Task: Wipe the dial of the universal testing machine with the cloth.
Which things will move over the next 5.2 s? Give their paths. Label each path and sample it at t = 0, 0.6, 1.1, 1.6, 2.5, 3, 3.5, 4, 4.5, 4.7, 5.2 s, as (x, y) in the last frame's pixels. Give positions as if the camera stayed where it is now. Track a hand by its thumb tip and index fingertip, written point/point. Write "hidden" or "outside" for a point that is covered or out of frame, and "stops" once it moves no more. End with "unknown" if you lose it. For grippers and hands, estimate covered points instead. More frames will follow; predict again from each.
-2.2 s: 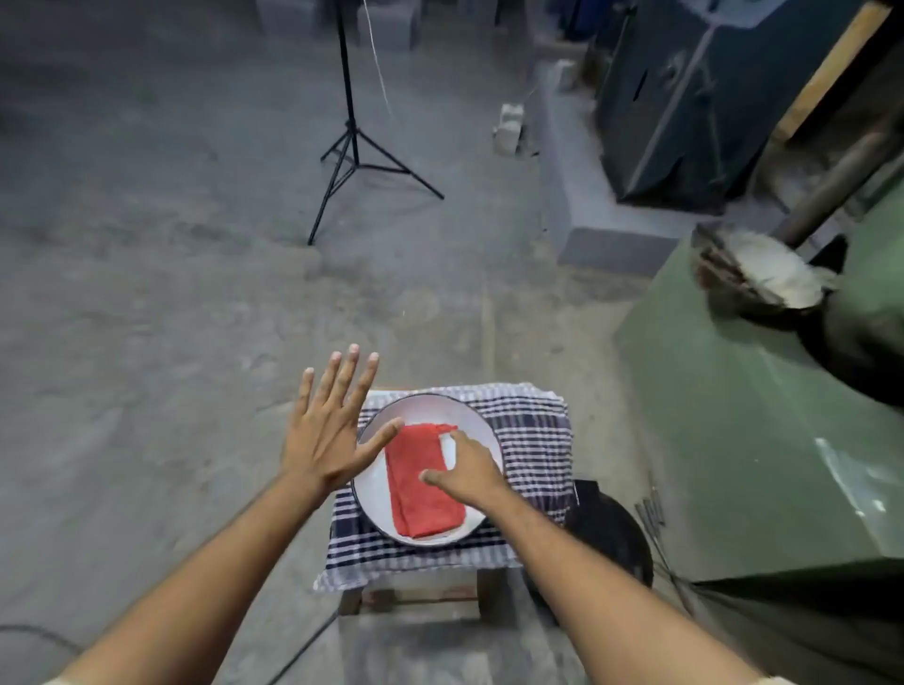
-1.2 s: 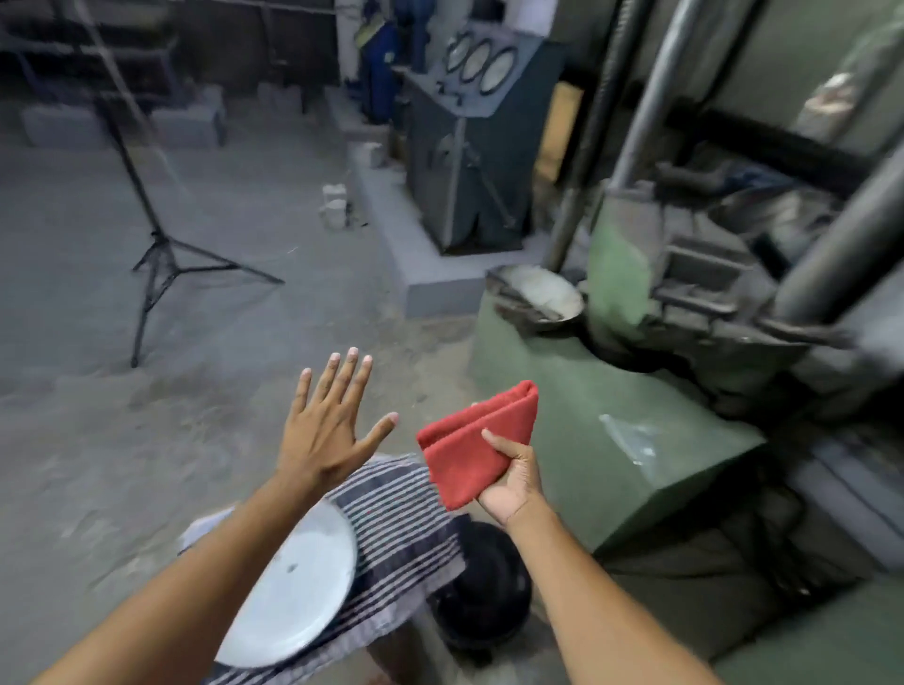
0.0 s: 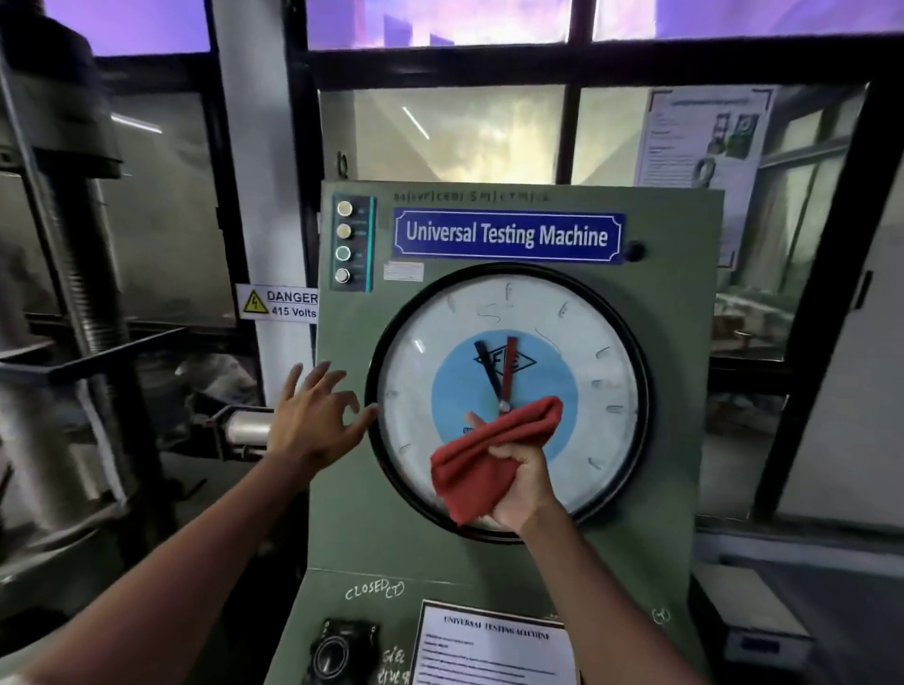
red cloth: (487, 458) (515, 396) (555, 354) (550, 346) (548, 344) (544, 336) (541, 330) (521, 331) (517, 360) (517, 357) (534, 340)
left hand: (378, 406)/(360, 416) (408, 341)/(398, 349) (430, 328)/(421, 288) (457, 351)/(436, 303) (448, 361)/(422, 312) stops
right hand: (480, 449)/(469, 415) (510, 383)/(509, 366) (558, 316)/(552, 326) (513, 322)/(560, 304) (516, 335)/(531, 301) (514, 326)/(535, 292) (504, 325)/(523, 290) (488, 331)/(502, 290) (483, 366)/(494, 327) (490, 358)/(495, 315) (502, 342)/(513, 300)

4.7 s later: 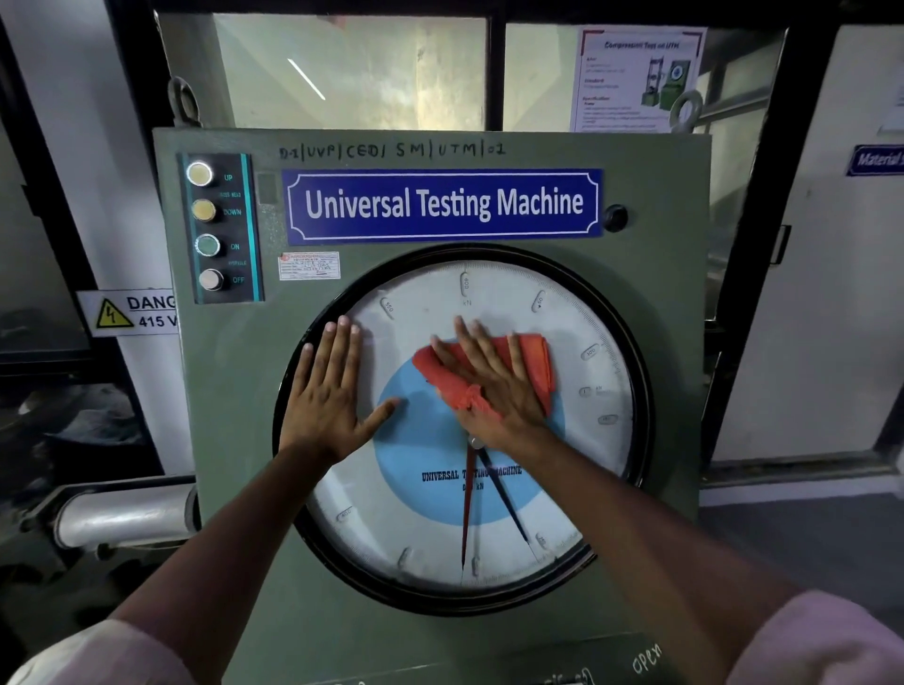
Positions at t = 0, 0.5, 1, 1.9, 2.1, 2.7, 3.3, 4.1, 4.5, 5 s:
red cloth: (486, 373) (507, 348) (531, 350) (575, 397) (526, 346) (556, 360) (562, 349) (592, 389) (590, 444) (559, 306)
left hand: (393, 394)/(347, 327) (391, 396)/(347, 328) (409, 370)/(375, 296) (423, 361)/(392, 286) (422, 361)/(390, 286) (423, 362)/(389, 288) (423, 362)/(390, 288) (423, 363)/(392, 288) (423, 363)/(391, 288) (419, 359)/(376, 289)
right hand: (448, 377)/(450, 319) (463, 355)/(474, 297) (483, 340)/(517, 291) (535, 367)/(582, 339) (476, 330)/(522, 284) (514, 341)/(571, 311) (514, 325)/(582, 297) (555, 352)/(624, 346) (551, 408)/(613, 400) (522, 268)/(572, 248)

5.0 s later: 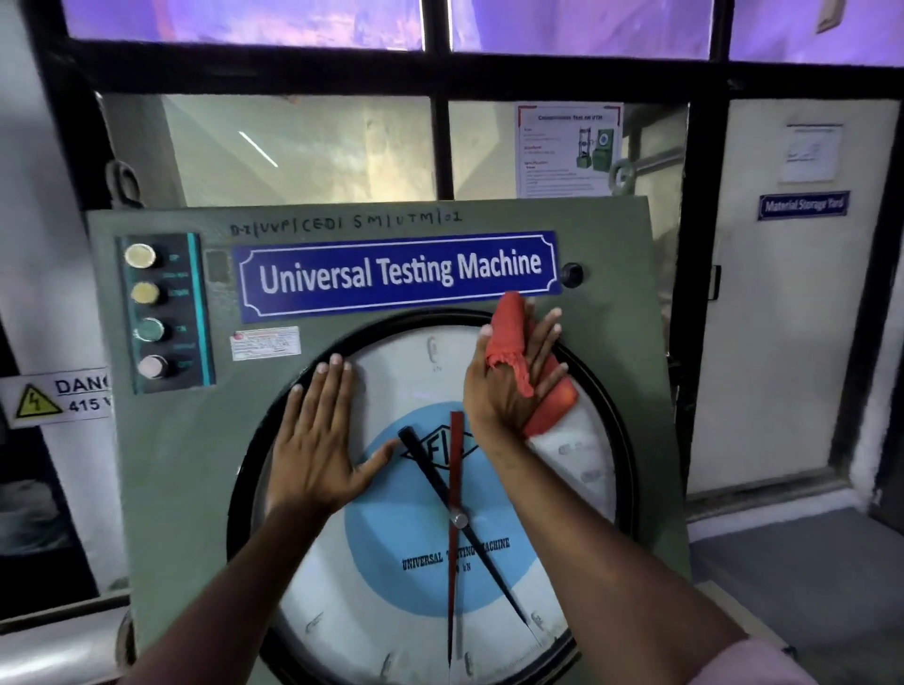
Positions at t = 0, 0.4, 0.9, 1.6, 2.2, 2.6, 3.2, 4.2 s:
red cloth: (528, 364) (432, 341) (477, 331) (558, 362) (355, 363) (497, 345) (570, 455) (419, 435)
left hand: (389, 433)/(339, 363) (363, 450)/(302, 392) (357, 464)/(289, 406) (364, 464)/(293, 405) (355, 466)/(287, 413) (358, 465)/(298, 408) (355, 481)/(297, 425) (337, 507)/(281, 444)
right hand: (488, 329)/(535, 306) (363, 332)/(391, 280) (427, 327)/(458, 277) (508, 330)/(548, 307) (301, 389)/(305, 339) (454, 348)/(475, 297) (528, 420)/(574, 394) (374, 454)/(380, 392)

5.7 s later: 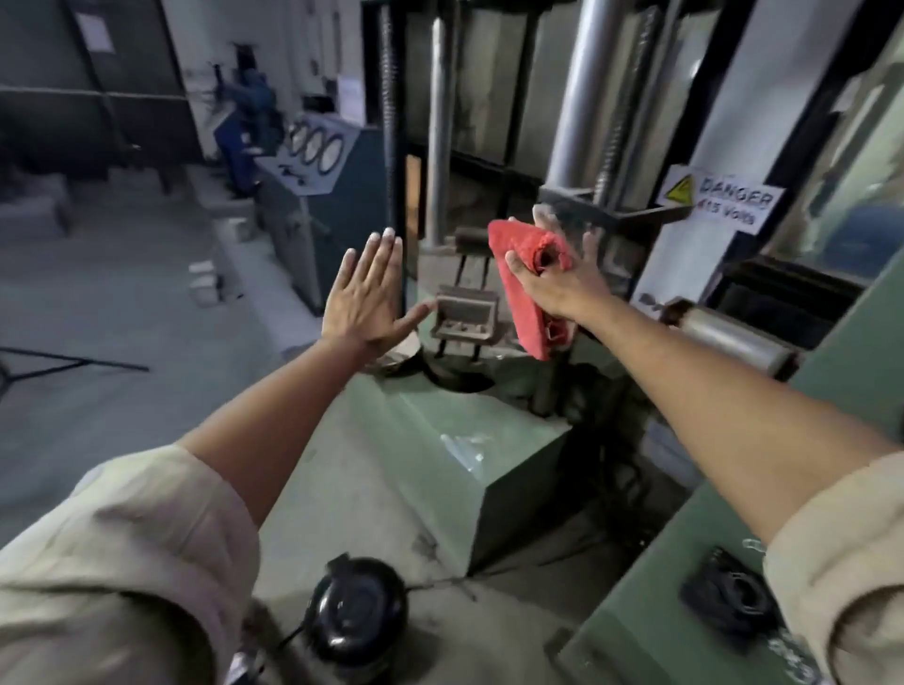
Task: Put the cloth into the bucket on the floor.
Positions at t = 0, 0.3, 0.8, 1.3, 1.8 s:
red cloth: (533, 282) (413, 284) (361, 323) (372, 477) (354, 583)
left hand: (430, 299)/(392, 240) (314, 310)/(276, 257) (270, 342)/(238, 296) (312, 468)/(291, 438) (316, 529)/(296, 501)
right hand: (505, 260)/(519, 218) (381, 261)/(398, 234) (329, 304)/(353, 294) (352, 473)/(363, 460) (348, 585)/(355, 568)

